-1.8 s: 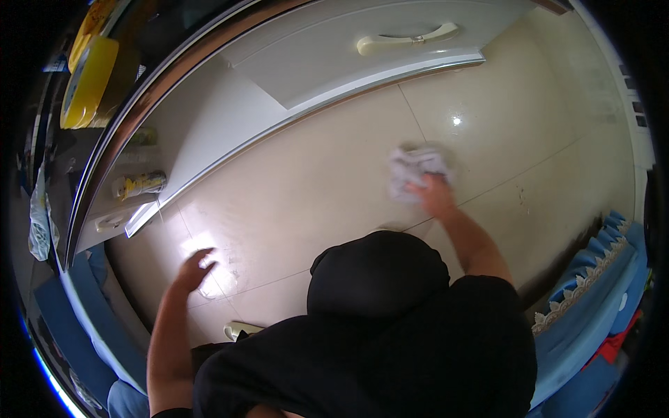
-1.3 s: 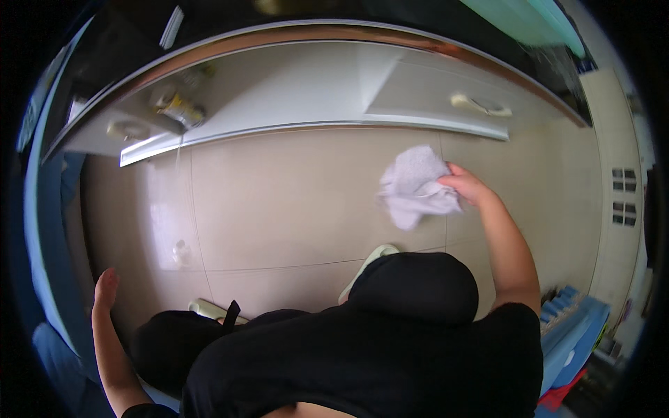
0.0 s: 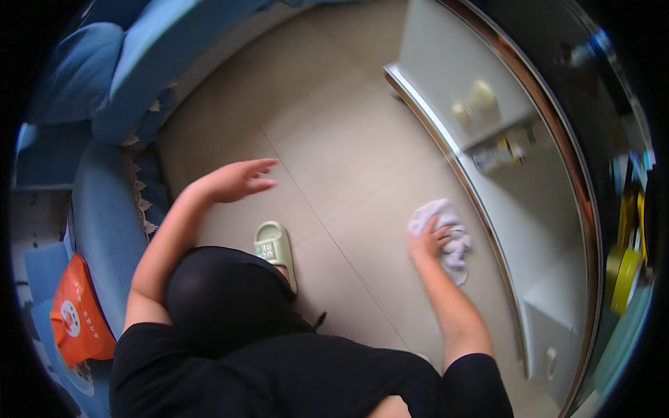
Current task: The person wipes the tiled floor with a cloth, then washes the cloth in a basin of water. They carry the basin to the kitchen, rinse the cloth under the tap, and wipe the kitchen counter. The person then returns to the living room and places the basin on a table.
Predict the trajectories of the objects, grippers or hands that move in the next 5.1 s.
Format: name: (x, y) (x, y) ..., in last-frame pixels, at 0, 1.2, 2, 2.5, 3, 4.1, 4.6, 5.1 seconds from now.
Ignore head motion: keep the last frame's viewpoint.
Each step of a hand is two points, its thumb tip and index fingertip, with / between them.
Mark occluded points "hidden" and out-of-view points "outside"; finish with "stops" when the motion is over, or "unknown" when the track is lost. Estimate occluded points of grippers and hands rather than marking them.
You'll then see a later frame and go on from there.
white cloth: (443, 236) (367, 124) (319, 123) (285, 142) (362, 314) (351, 340) (249, 131) (352, 306)
left hand: (273, 185)/(275, 163) (163, 187)/(157, 173) (174, 303)/(131, 296) (173, 310)/(134, 297) unknown
right hand: (409, 234)/(438, 216) (358, 120)/(358, 95) (311, 130)/(296, 114) (273, 155)/(264, 134) (374, 321)/(368, 335) (370, 343)/(369, 352) (249, 142)/(245, 123) (379, 304)/(365, 317)

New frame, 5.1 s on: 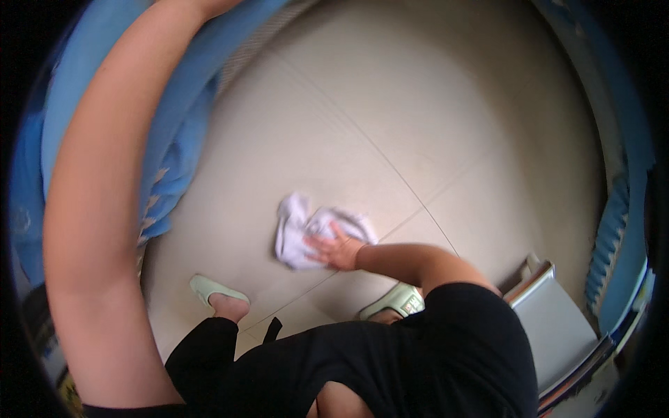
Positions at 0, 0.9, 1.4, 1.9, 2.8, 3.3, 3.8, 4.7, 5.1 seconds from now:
white cloth: (319, 230) (230, 178) (275, 247) (279, 295) (440, 267) (285, 279) (362, 197) (223, 195) (232, 291)
right hand: (331, 262)/(312, 251) (195, 178)/(196, 160) (287, 274)/(286, 271) (306, 336)/(311, 314) (451, 248)/(474, 254) (289, 293)/(274, 281) (341, 194)/(354, 175) (196, 192)/(194, 182) (221, 305)/(218, 299)

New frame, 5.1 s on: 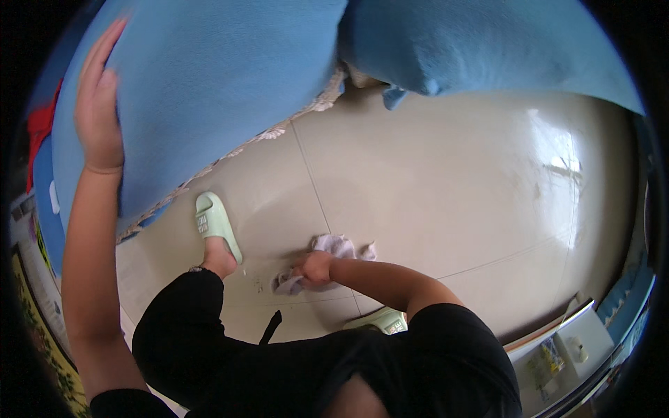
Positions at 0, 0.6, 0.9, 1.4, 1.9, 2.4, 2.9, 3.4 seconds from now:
white cloth: (326, 257) (476, 213) (416, 229) (305, 217) (448, 320) (397, 281) (375, 270) (473, 254)
left hand: (107, 75)/(122, 26) (122, 56)/(129, 18) (166, 193)/(188, 147) (176, 171)/(198, 149) (187, 142)/(206, 121) (194, 168)/(216, 153) (204, 163)/(220, 142) (205, 147)/(224, 128)
right hand: (303, 272)/(296, 263) (483, 221)/(505, 219) (401, 249)/(410, 238) (292, 236)/(311, 218) (449, 332)/(451, 338) (353, 297)/(371, 290) (390, 288)/(404, 276) (464, 269)/(480, 270)

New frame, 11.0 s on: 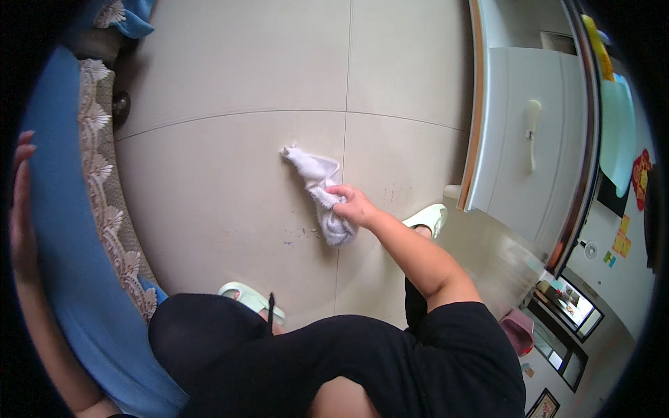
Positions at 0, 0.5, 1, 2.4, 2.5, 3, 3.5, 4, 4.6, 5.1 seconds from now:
white cloth: (324, 193) (485, 265) (442, 263) (643, 270) (649, 235) (604, 147) (610, 143) (602, 136) (607, 134) (595, 132)
right hand: (340, 206)/(331, 189) (522, 297)/(509, 231) (474, 257)/(465, 228) (643, 267)/(643, 249) (649, 239)/(648, 221) (613, 157)/(602, 151) (599, 155)/(601, 133) (610, 143)/(605, 139) (607, 145)/(607, 135) (593, 134)/(594, 105)

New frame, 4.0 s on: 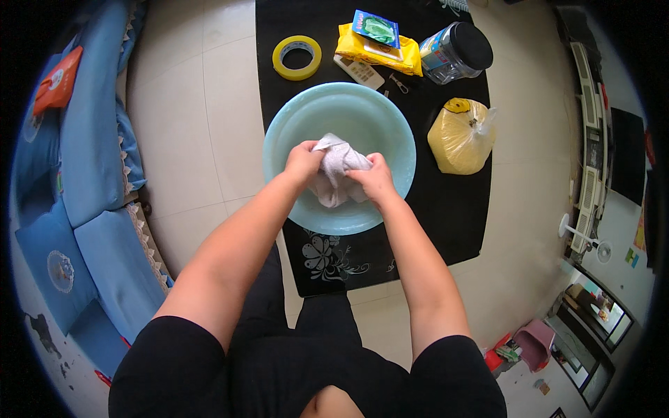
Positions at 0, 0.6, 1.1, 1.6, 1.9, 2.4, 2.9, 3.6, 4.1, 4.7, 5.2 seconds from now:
white cloth: (337, 169) (343, 163) (334, 167) (355, 175) (365, 187) (346, 165) (333, 157) (347, 167) (342, 158) (351, 156) (354, 209)
left hand: (326, 149)/(320, 144) (327, 169)/(309, 140) (322, 175)/(325, 134) (342, 184)/(348, 164) (354, 200)/(362, 177) (314, 149)/(323, 131) (311, 173)/(329, 145) (310, 178)/(314, 151) (325, 174)/(330, 137) (332, 163)/(328, 143) (339, 267)/(328, 259)
right hand: (347, 171)/(362, 162) (368, 168)/(376, 151) (345, 167)/(341, 133) (359, 186)/(370, 156) (375, 199)/(381, 178) (375, 157)/(385, 143) (343, 162)/(347, 137) (389, 187)/(390, 185) (356, 186)/(359, 164) (361, 174)/(367, 161) (390, 163)/(349, 163)

